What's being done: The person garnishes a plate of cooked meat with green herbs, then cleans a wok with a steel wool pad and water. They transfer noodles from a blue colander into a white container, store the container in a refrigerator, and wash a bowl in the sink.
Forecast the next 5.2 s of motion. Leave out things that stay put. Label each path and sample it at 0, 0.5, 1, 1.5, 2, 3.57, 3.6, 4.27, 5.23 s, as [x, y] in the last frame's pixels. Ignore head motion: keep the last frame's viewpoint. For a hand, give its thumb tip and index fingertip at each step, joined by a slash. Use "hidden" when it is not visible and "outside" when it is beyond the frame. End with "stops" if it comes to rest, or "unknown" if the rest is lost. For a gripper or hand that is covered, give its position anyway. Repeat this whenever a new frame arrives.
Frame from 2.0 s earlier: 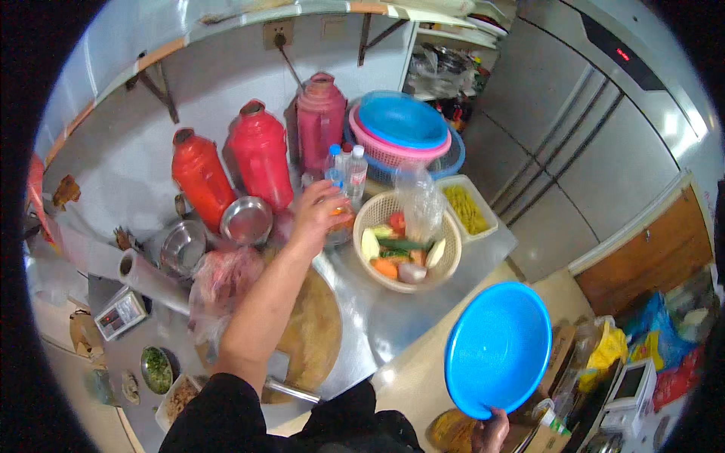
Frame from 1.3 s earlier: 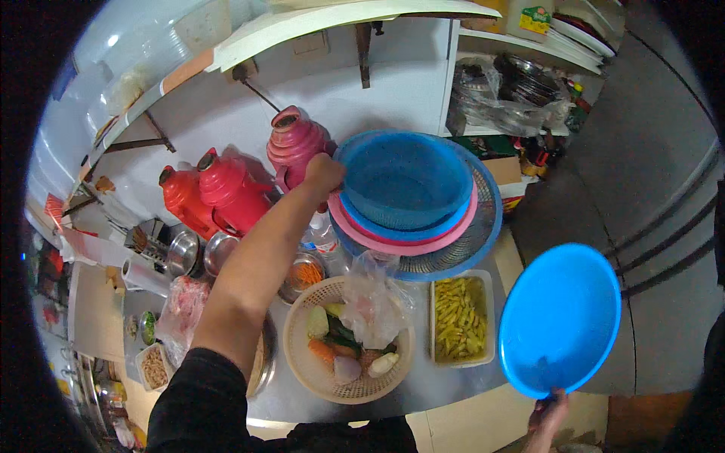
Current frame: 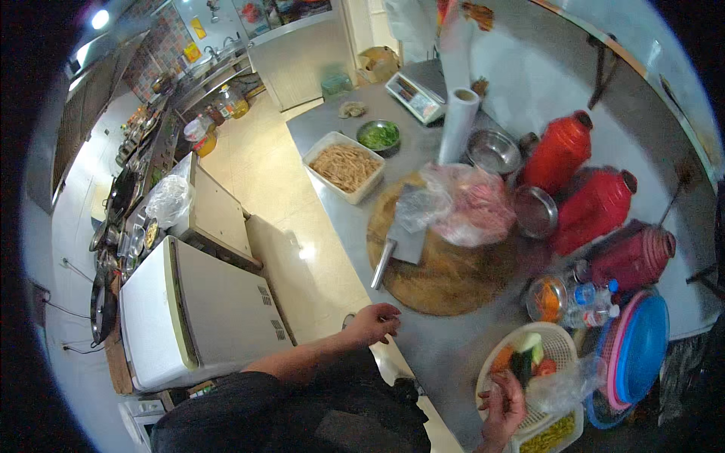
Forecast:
white rectangular container of meat strips: [343, 166] [343, 166] [342, 164] [340, 161] [344, 163] [334, 207] [335, 209] [307, 256] [368, 211]
stainless steel refrigerator door: hidden hidden hidden hidden hidden [351, 209] [351, 212] [339, 236] [280, 204]
left hand: [398, 325]/[399, 318] [280, 219]/[286, 214] [298, 162]/[300, 160] [347, 139]/[351, 138] [359, 127]/[366, 124] [381, 295]/[391, 286] [382, 292]/[392, 284] [270, 252]/[278, 244] unknown
right hand: [495, 393]/[504, 377] [350, 241]/[363, 233] [360, 211]/[367, 212] [348, 213]/[354, 215] [338, 212]/[348, 215] [368, 259]/[371, 260] [371, 260]/[375, 261] [353, 299]/[361, 292] [384, 238]/[389, 237]

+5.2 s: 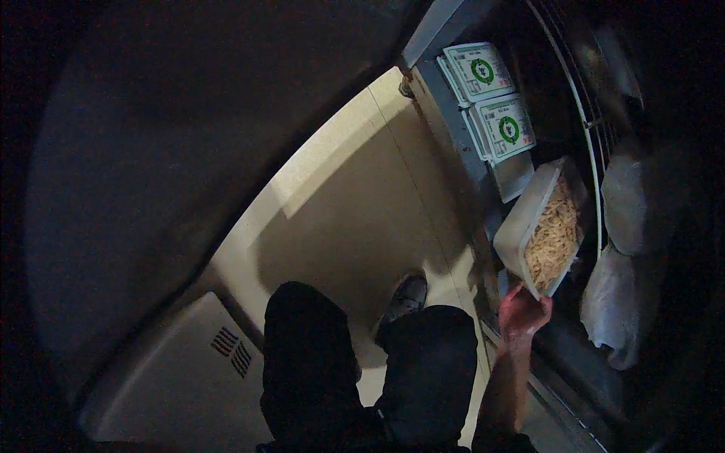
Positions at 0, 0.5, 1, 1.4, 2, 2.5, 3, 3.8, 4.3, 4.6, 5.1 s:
white rectangular container of meat strips: [544, 229] [557, 206] [564, 208] [511, 216] [403, 207] [374, 208] [376, 214] [381, 215] [397, 208] [461, 194] [547, 192]
right hand: [544, 293]/[537, 269] [566, 257]/[546, 237] [569, 265]/[558, 240] [529, 302]/[518, 273] [579, 162]/[573, 162] [581, 146]/[575, 142] [565, 156]/[562, 152] [544, 113]/[538, 114] [564, 139]/[561, 137] [516, 272]/[509, 244] [569, 257]/[557, 231]

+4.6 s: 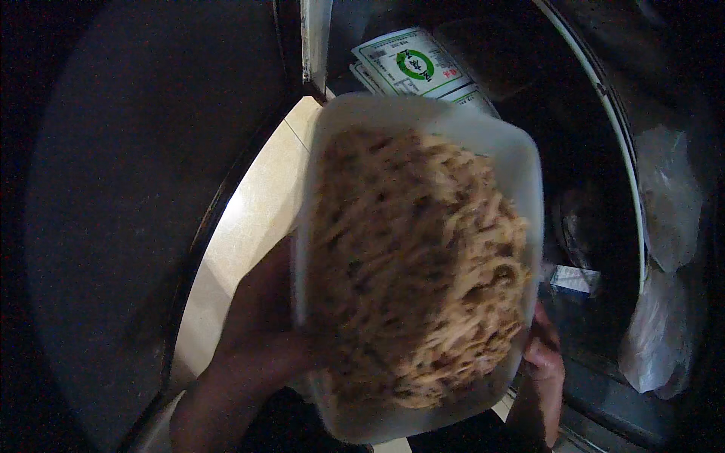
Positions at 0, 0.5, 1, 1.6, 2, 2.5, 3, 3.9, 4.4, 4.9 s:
white rectangular container of meat strips: [417, 266] [548, 214] [549, 141] [536, 151] [539, 146] hidden hidden hidden hidden hidden
stainless steel refrigerator door: [130, 181] [130, 181] [130, 181] [130, 181] [130, 181] [95, 220] [253, 328] hidden hidden hidden
left hand: [336, 345]/[311, 243] [478, 325]/[440, 240] [378, 342]/[370, 268] [375, 336]/[370, 262] [309, 415]/[272, 314] unknown
right hand: [526, 340]/[508, 298] [591, 290]/[568, 257] [588, 174]/[574, 159] [560, 167]/[555, 162] [539, 203]/[542, 192] [496, 417]/[497, 364] unknown

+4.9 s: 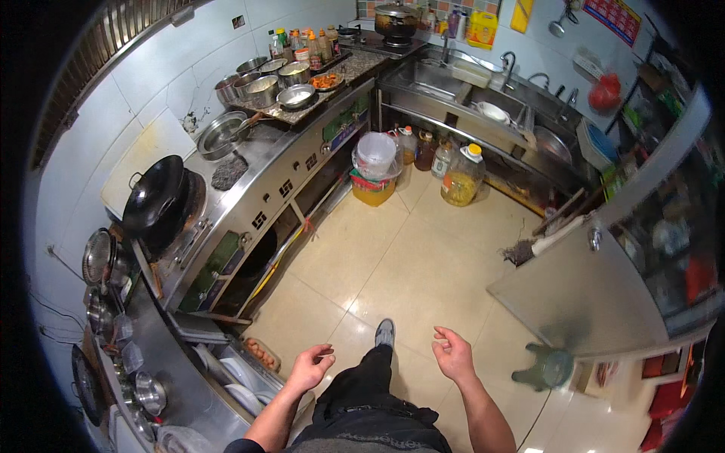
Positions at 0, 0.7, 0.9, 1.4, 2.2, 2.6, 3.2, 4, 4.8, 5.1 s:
clear plastic bag of dried red spice: [181, 443] [181, 443] [181, 443] [181, 443] [168, 446] [170, 436] [142, 449] hidden hidden [131, 436]
left hand: [332, 357]/[330, 346] [292, 350]/[277, 347] [246, 420]/[235, 424] outside outside outside outside unknown
right hand: [438, 348]/[440, 332] [417, 250]/[419, 247] [341, 274]/[340, 266] [174, 406]/[162, 400] [168, 394]/[172, 396] [170, 395]/[174, 403] [116, 396]/[114, 402] [108, 436]/[104, 435] unknown

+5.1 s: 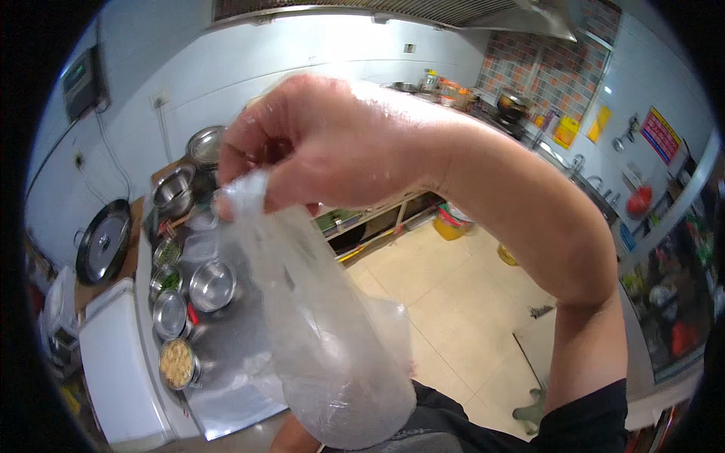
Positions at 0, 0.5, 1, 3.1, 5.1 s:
clear plastic bag of dried red spice: [334, 351] [489, 302] [497, 254] [587, 246] hidden
left hand: [320, 224]/[336, 209] [449, 388]/[458, 369] [505, 229]/[503, 231] [584, 247]/[585, 250] [565, 192]/[561, 194]
right hand: [256, 214]/[251, 206] [530, 208]/[532, 211] [496, 330]/[492, 329] [588, 245]/[594, 248] [592, 218]/[592, 218]

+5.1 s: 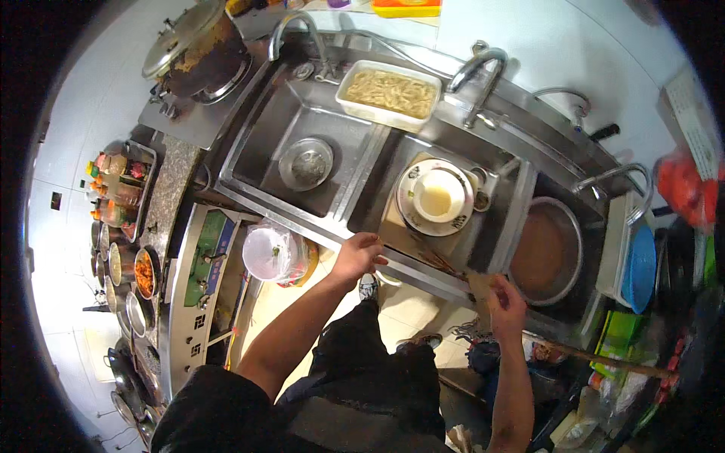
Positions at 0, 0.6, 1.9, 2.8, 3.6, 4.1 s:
left hand: [379, 248]/[377, 237] [374, 224]/[372, 220] [218, 386]/[218, 378] [202, 438]/[207, 432] [197, 421]/[197, 419] [203, 426]/[203, 424]
right hand: [494, 299]/[499, 283] [471, 192]/[478, 185] [259, 332]/[257, 322] [164, 398]/[161, 388] [217, 407]/[215, 400] [215, 410]/[216, 405]

